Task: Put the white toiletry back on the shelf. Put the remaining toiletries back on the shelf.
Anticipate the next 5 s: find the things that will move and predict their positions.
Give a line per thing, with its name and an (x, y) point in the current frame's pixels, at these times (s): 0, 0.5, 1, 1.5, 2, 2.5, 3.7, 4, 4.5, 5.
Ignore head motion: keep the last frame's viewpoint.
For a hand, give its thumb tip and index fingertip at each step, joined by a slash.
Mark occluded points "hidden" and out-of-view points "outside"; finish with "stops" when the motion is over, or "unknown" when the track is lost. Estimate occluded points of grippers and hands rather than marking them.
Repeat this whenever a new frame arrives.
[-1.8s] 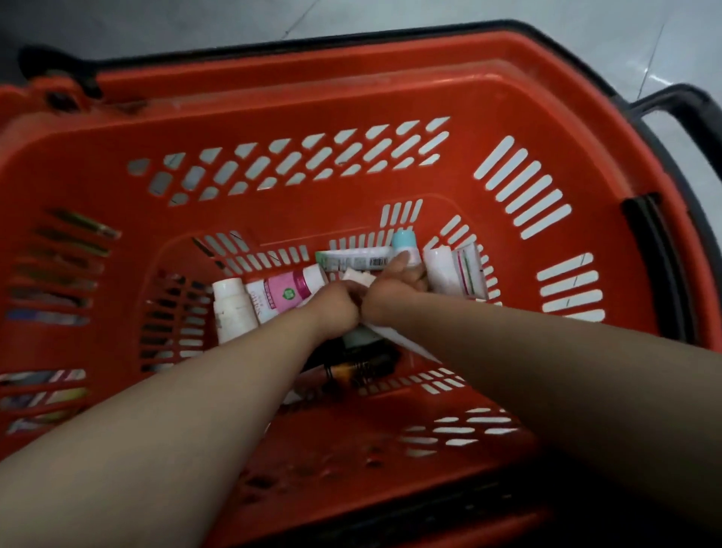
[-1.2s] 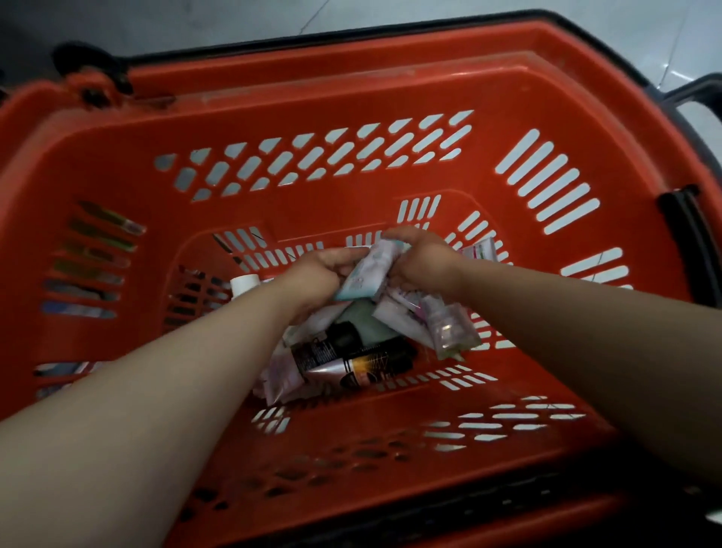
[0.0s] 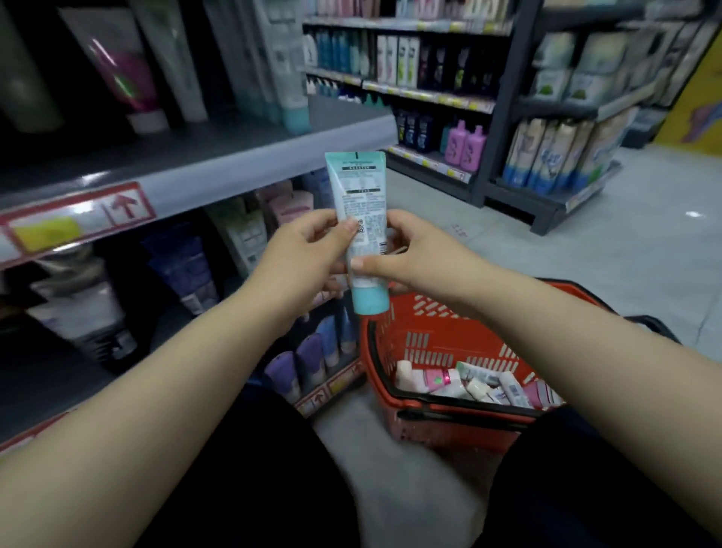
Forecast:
teal tube with teal cap: (362, 232) (243, 87) (224, 28) (313, 16) (323, 40) (322, 47) hidden hidden hidden hidden
white and green tube with white cap: (444, 389) (444, 389) (444, 389) (444, 389) (444, 389) (444, 389) (444, 389) (444, 389) (449, 391) (436, 315)
left hand: (353, 219)/(368, 219) (217, 120)/(227, 98) (200, 101)/(218, 28) (294, 91)/(304, 9) (312, 116)/(317, 69) (312, 118)/(317, 72) (446, 324)/(453, 309) (439, 370)/(439, 367) (429, 397)/(426, 404) (438, 342)/(447, 331)
right hand: (347, 265)/(353, 227) (217, 153)/(248, 111) (208, 88)/(229, 43) (297, 75)/(319, 30) (312, 85)/(331, 54) (308, 91)/(329, 68) (474, 337)/(466, 311) (457, 369)/(446, 358) (466, 398)/(464, 387) (455, 329)/(447, 335)

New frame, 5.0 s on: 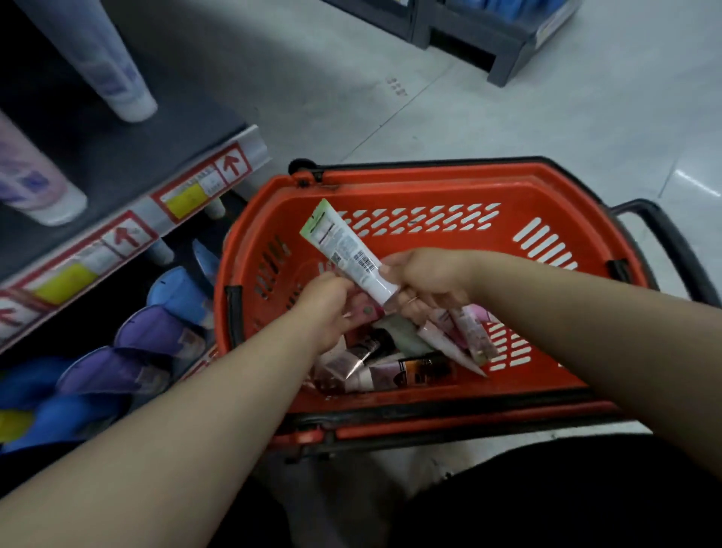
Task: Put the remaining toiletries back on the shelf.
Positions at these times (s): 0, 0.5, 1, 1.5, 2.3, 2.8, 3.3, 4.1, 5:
white and green tube with white cap: (347, 251) (145, 258) hidden hidden hidden hidden hidden hidden hidden
left hand: (357, 288)/(369, 269) (209, 312)/(223, 281) unknown
right hand: (379, 269)/(367, 282) (213, 343)/(183, 297) unknown

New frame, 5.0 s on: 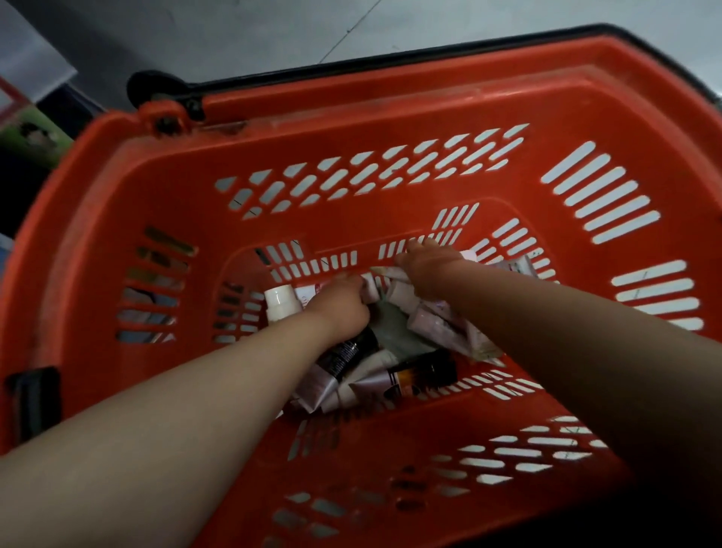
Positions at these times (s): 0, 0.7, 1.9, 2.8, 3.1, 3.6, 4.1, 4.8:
white and green tube with green cap: (395, 275) (320, 205) hidden hidden hidden hidden hidden hidden
silver and black tube: (333, 367) (333, 367) (333, 367) (333, 367) (333, 367) (333, 367) (343, 351) (362, 323)
left hand: (360, 304)/(363, 282) (331, 264)/(346, 238) unknown
right hand: (413, 283)/(394, 251) (330, 223)/(311, 194) unknown

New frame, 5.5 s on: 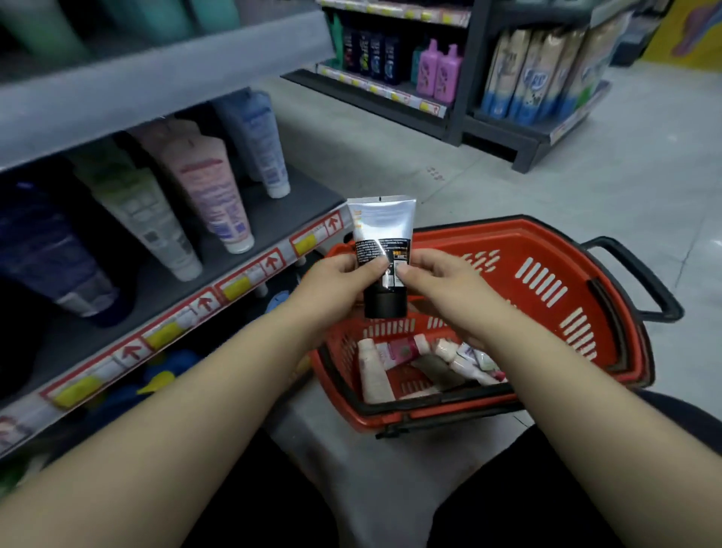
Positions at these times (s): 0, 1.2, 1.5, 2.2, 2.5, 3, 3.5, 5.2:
silver and black tube: (384, 253) hidden outside outside outside outside outside outside
left hand: (386, 258)/(392, 266) outside outside outside outside outside outside unknown
right hand: (395, 268)/(384, 262) outside outside outside outside outside outside (396, 367)/(398, 375)

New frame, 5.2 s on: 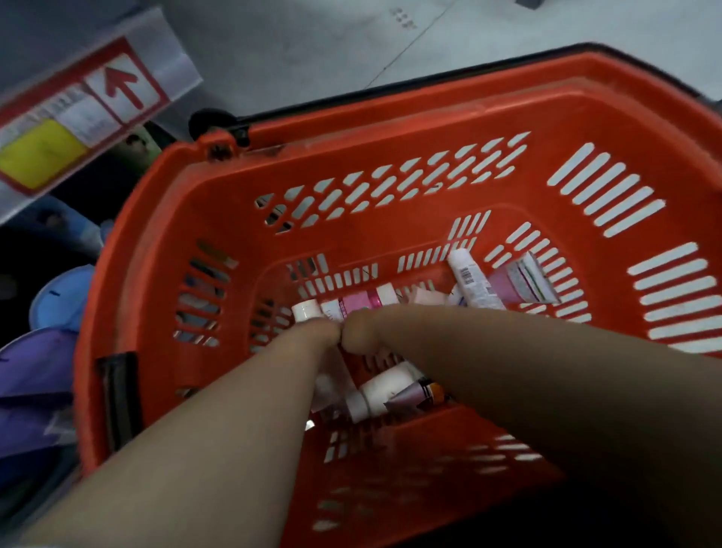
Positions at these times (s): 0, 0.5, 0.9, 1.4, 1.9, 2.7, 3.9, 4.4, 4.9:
large white tube with crown tag: hidden (347, 325) (362, 327) (324, 339) hidden hidden hidden hidden hidden
right hand: (350, 350)/(353, 361) (322, 355)/(336, 347) (341, 347)/(360, 354) (319, 254)/(325, 221) unknown

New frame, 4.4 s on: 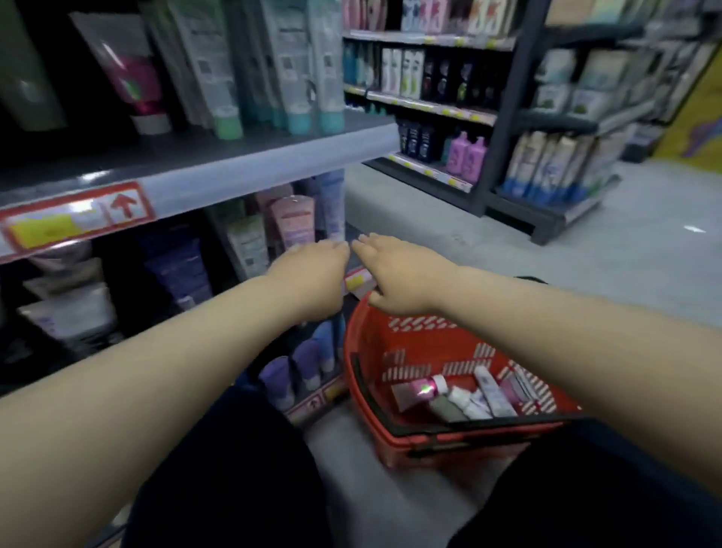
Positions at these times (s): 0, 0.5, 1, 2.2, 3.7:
white and green tube with white cap: (494, 392) (494, 392) (494, 392) (419, 321) (60, 132)
left hand: (345, 280)/(343, 254) (441, 341)/(444, 314) (461, 398)/(461, 399) (422, 324)/(427, 316) (62, 160)/(62, 128)
right hand: (366, 284)/(354, 234) (463, 348)/(449, 317) (475, 412)/(461, 402) (428, 351)/(423, 339) (68, 205)/(75, 159)

